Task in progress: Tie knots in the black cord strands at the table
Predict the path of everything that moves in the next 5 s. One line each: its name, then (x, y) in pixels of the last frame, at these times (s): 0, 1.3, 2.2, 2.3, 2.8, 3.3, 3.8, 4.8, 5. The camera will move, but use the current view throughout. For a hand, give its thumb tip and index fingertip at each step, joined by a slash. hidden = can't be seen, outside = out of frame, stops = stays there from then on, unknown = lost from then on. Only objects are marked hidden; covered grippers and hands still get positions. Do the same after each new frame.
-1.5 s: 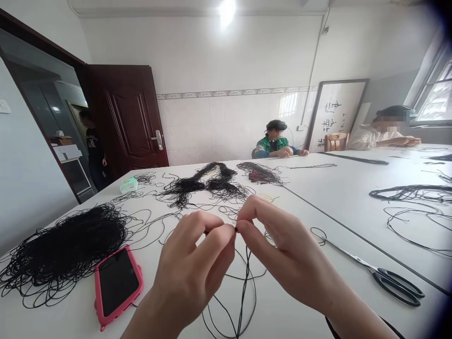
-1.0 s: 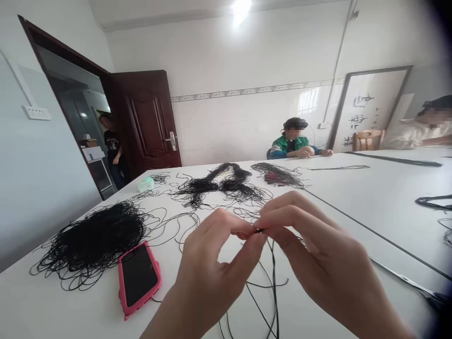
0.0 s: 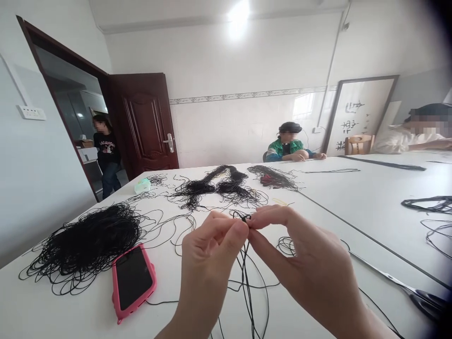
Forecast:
black cord strands: (244, 264) (247, 269) (249, 268) (251, 271) (258, 275) (257, 273) (259, 274) (253, 271) (252, 270)
left hand: (243, 221)/(248, 246) (244, 232)/(241, 235) (244, 236)/(243, 242) (247, 238)/(246, 244) (250, 232)/(253, 238) (243, 230)/(247, 240) (245, 235)/(250, 243) (213, 216)/(223, 222) (197, 206)/(219, 218)
right hand: (251, 228)/(253, 231) (262, 237)/(274, 251) (265, 244)/(257, 196) (262, 234)/(245, 211) (258, 228)/(253, 238) (263, 228)/(256, 229) (259, 234)/(262, 247) (257, 230)/(259, 243) (256, 228)/(258, 241)

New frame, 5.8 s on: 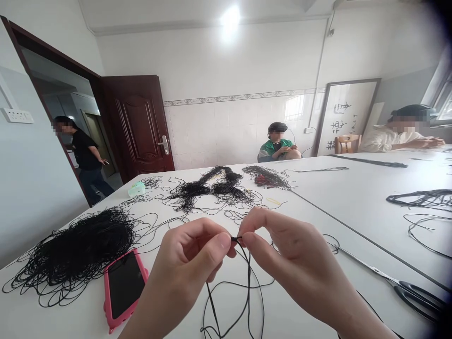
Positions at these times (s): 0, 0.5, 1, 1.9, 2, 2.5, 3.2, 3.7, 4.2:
black cord strands: (246, 275) (234, 271) (228, 271) (242, 271) (245, 272) (239, 278) (247, 277) (255, 277) (240, 272)
left hand: (230, 230)/(229, 249) (221, 228)/(214, 242) (213, 222)/(205, 236) (236, 225)/(233, 239) (238, 229)/(235, 241) (238, 241)/(227, 250) (240, 244)/(228, 257) (234, 231)/(227, 244) (231, 220)/(226, 229)
right hand: (244, 233)/(244, 251) (248, 232)/(239, 232) (233, 228)/(229, 231) (260, 219)/(244, 227) (261, 220)/(246, 229) (248, 225)/(238, 236) (248, 225)/(238, 228) (239, 230)/(231, 241) (240, 226)/(231, 235)

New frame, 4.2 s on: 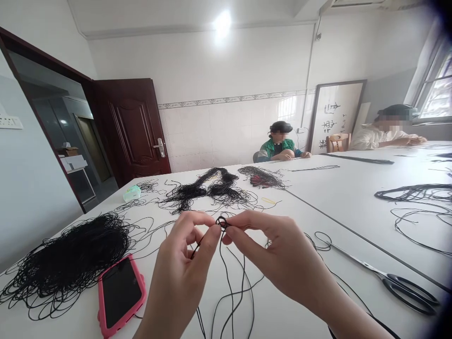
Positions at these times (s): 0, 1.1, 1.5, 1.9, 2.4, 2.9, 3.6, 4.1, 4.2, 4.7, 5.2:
black cord strands: (230, 273) (227, 277) (200, 262) (181, 254) (225, 265) (215, 268) (215, 269) (210, 275) (207, 270) (206, 277) (216, 279)
left hand: (220, 223)/(217, 231) (217, 221)/(213, 237) (204, 210)/(201, 217) (181, 204)/(178, 210) (209, 213)/(205, 226) (213, 216)/(211, 226) (212, 213)/(208, 220) (210, 212)/(207, 221) (209, 211)/(205, 221) (219, 223)/(216, 233) (225, 232)/(223, 240)
right hand: (230, 228)/(221, 237) (230, 228)/(226, 235) (262, 192)/(262, 207) unknown

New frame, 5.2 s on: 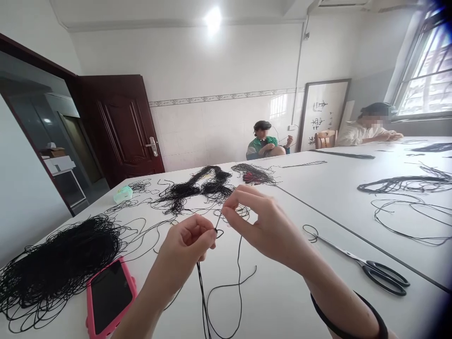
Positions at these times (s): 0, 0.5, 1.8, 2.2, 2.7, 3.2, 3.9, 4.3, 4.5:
black cord strands: (202, 278) (210, 285) (205, 275) (203, 271) (198, 272) (202, 274) (203, 276) (201, 278) (201, 284)
left hand: (213, 230)/(211, 238) (226, 243)/(222, 252) (187, 210)/(199, 214) (193, 208)/(199, 216) (193, 207)/(194, 217) (205, 214)/(208, 213) (212, 218)/(209, 234) (205, 223)/(206, 235) (198, 237)/(198, 246)
right hand: (227, 208)/(229, 221) (234, 201)/(239, 212) (199, 231)/(194, 229) (205, 228)/(200, 234) (206, 225)/(208, 227) (215, 213)/(216, 225) (223, 208)/(225, 220) (218, 208)/(212, 221) (195, 238)/(189, 255)

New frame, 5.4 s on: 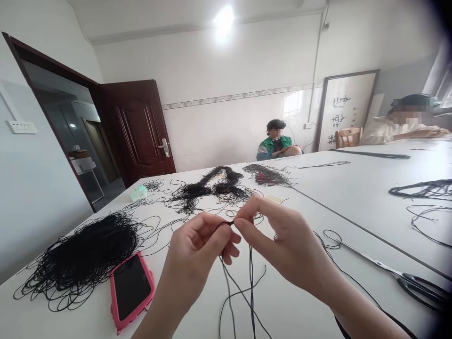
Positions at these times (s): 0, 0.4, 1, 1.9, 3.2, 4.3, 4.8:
black cord strands: (239, 273) (238, 272) (231, 273) (237, 274) (233, 277) (236, 282) (238, 283)
left hand: (231, 223)/(231, 230) (227, 222)/(225, 233) (224, 216)/(228, 224) (226, 227)/(228, 236) (223, 224)/(227, 226) (221, 234)/(230, 246) (222, 230)/(223, 243)
right hand: (240, 219)/(244, 233) (238, 219)/(238, 225) (228, 230)/(225, 234) (240, 230)/(237, 224) (227, 241)/(223, 246) (245, 237)/(241, 243) (248, 232)/(234, 240)

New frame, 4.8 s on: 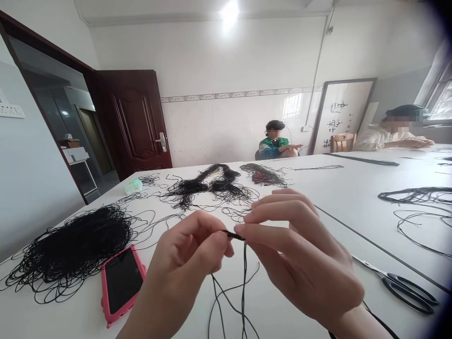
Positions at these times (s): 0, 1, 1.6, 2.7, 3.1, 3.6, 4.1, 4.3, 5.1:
black cord strands: (242, 281) (243, 283) (229, 276) (239, 288) (226, 300) (237, 312) (239, 311) (237, 309) (235, 308)
left hand: (226, 226)/(226, 239) (235, 240)/(229, 254) (227, 221)/(226, 237) (229, 229)/(226, 241) (218, 244)/(217, 253) (227, 263)/(229, 267) (233, 258)/(234, 266) (232, 258)/(233, 269) (232, 255)/(236, 265)
right hand: (252, 229)/(239, 236) (244, 240)/(243, 247) (236, 245)/(237, 251) (234, 254)/(244, 269) (231, 256)/(228, 256) (232, 255)/(231, 262) (237, 256)/(234, 262) (237, 257)/(234, 262) (231, 263)/(241, 280)

